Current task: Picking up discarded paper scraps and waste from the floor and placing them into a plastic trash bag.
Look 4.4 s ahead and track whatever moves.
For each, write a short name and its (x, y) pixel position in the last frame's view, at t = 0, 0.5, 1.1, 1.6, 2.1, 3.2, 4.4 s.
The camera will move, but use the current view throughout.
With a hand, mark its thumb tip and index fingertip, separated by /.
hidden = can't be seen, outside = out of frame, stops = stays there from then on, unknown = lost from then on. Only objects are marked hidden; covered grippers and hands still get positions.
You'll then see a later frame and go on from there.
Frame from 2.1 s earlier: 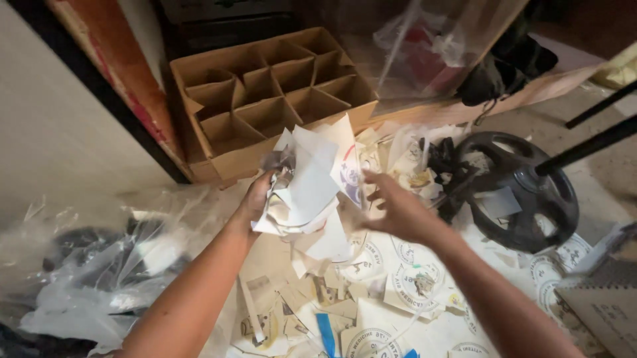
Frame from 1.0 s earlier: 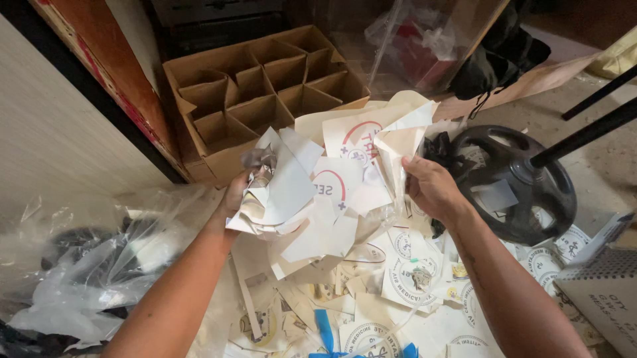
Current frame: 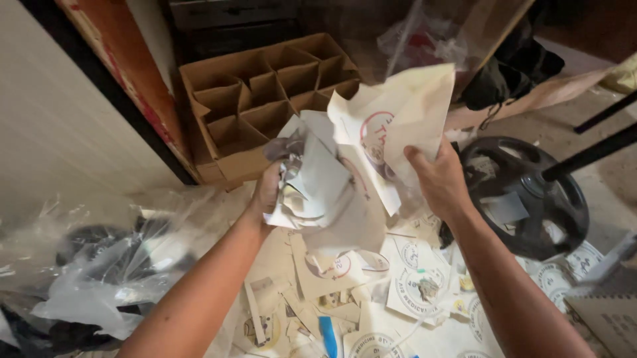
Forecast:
bundle of crumpled white paper scraps: (317, 184) (272, 186) (244, 164) (316, 167) (329, 142) (275, 194) (148, 244)
paper sheets with red heart logo: (393, 134) (406, 157) (367, 181) hidden hidden hidden hidden
clear plastic trash bag: (105, 273) (105, 273) (105, 273) (105, 273) (105, 273) (105, 273) (13, 354)
left hand: (297, 166)/(317, 168) (240, 154)/(256, 156) (234, 143)/(254, 145) (278, 140)/(277, 147) (338, 157)/(321, 130) (290, 213)/(234, 105) (148, 279)/(150, 241)
right hand: (407, 148)/(407, 135) (448, 151)/(433, 153) (404, 184)/(414, 172) (386, 146)/(346, 157) (335, 180)/(344, 137) (297, 140)/(294, 119) (141, 199)/(125, 179)

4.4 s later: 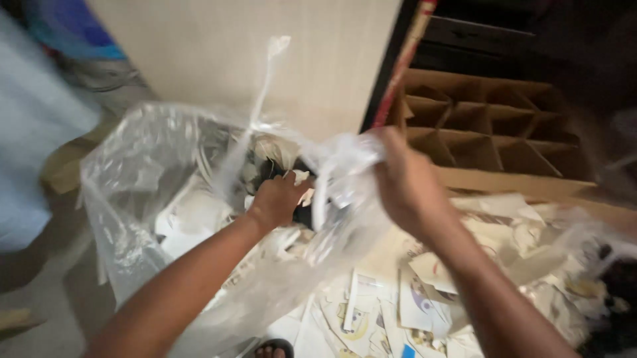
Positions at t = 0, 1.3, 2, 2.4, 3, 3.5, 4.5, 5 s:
paper sheets with red heart logo: hidden (479, 266) (521, 270) (504, 249) (589, 209) (565, 235) (287, 239) (288, 189)
clear plastic trash bag: (234, 224) (316, 199) (316, 199) (316, 199) (316, 199) (316, 199) (250, 249) (289, 218)
left hand: (288, 215)/(304, 186) (453, 283)/(440, 271) (563, 277)/(541, 223) (525, 233)/(516, 225) (587, 240)/(555, 175) (608, 306)/(597, 251) (267, 247)/(281, 223) (299, 207)/(296, 184)
right hand: (382, 162)/(376, 139) (499, 293)/(492, 285) (563, 264)/(542, 253) (557, 262)/(608, 233) (577, 256)/(606, 247) (509, 278)/(529, 251) (333, 189)/(317, 168) (389, 127)/(381, 104)

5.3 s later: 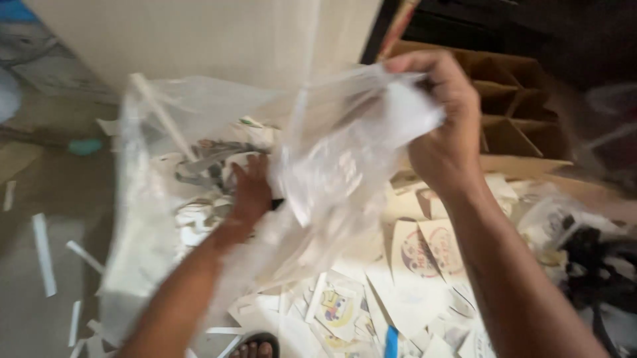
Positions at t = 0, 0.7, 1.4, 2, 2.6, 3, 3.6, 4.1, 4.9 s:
paper sheets with red heart logo: (244, 174) (276, 208) stops
bunch of printed paper sheets and strips: hidden (462, 250) (462, 250) (445, 246) (452, 242) (432, 241) (396, 248) (453, 221) (503, 253)
clear plastic trash bag: (264, 194) (263, 229) (272, 200) stops
left hand: (262, 190)/(258, 175) (314, 182)/(310, 177) (509, 204)/(488, 189) (430, 264)/(425, 233) (471, 245)/(448, 234) (443, 237)/(434, 226) (396, 237)/(390, 230) (433, 231)/(426, 228) (495, 257)/(493, 254)
right hand: (394, 86)/(403, 66) (411, 218)/(409, 192) (585, 219)/(536, 206) (480, 274)/(511, 263) (478, 253)/(480, 242) (452, 253)/(460, 223) (450, 228)/(450, 230) (485, 256)/(499, 246) (517, 289)/(560, 238)

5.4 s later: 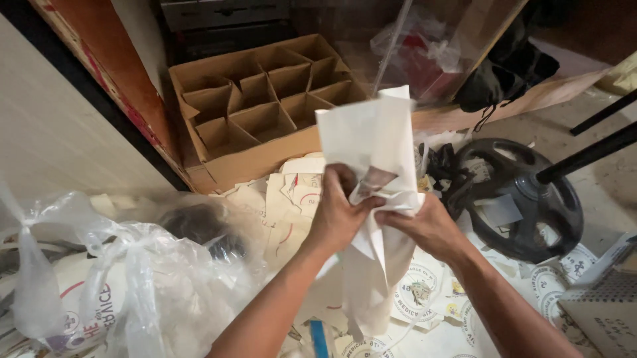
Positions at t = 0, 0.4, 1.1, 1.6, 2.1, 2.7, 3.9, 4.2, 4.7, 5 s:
bunch of printed paper sheets and strips: (376, 194) (449, 129) (381, 185) (370, 163) (374, 213) (366, 178) (185, 181) outside (39, 342) (95, 315)
left hand: (381, 202)/(363, 179) (375, 205)/(368, 208) (378, 230)/(379, 207) (341, 202)/(347, 188) (358, 222)/(366, 212) (341, 183)/(341, 175) (132, 138)/(195, 99) outside outside (113, 325)/(60, 292)
right hand: (379, 221)/(376, 206) (430, 162)/(431, 153) (396, 214)/(381, 208) (395, 196)/(425, 164) (386, 231)/(386, 187) (393, 190)/(428, 156) (281, 204)/(286, 150) outside outside/(52, 290) (96, 298)/(85, 251)

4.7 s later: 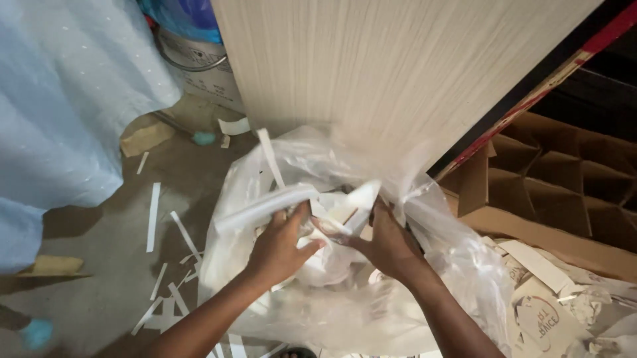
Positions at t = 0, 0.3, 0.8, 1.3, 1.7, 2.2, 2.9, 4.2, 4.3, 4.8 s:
bunch of printed paper sheets and strips: (333, 224) (350, 230) (330, 194) hidden hidden hidden hidden hidden hidden hidden
clear plastic trash bag: (343, 249) (343, 249) (359, 242) (350, 252) (351, 235) stops
left hand: (323, 246)/(302, 195) (342, 241)/(337, 191) (350, 222)/(352, 195) (475, 232)/(463, 231) outside outside outside outside outside/(515, 355) (539, 353)/(533, 349)
right hand: (338, 243)/(360, 196) (366, 222)/(383, 184) (494, 269)/(485, 247) outside outside outside outside outside outside outside

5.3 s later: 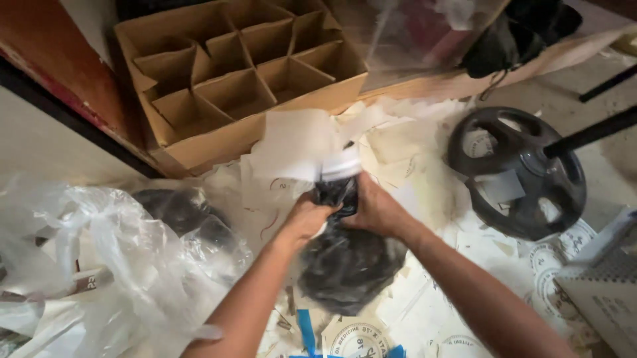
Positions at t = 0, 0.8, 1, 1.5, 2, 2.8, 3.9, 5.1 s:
black plastic bag with paper scraps: (346, 244) (403, 164) (386, 184) (393, 229) (359, 196) (410, 222) outside outside
clear plastic trash bag: (110, 273) (110, 273) (110, 273) (110, 273) (110, 273) (110, 273) (18, 327) outside
left hand: (340, 207)/(338, 198) (381, 213)/(376, 209) (372, 209)/(377, 194) (373, 250)/(375, 217) (333, 201)/(334, 182) (374, 262)/(355, 167) outside (169, 161)/(169, 157)
right hand: (344, 222)/(348, 171) (432, 166)/(439, 154) (429, 201)/(426, 186) (380, 233)/(361, 225) (384, 217)/(382, 181) (386, 195)/(383, 181) outside (253, 211)/(261, 214)

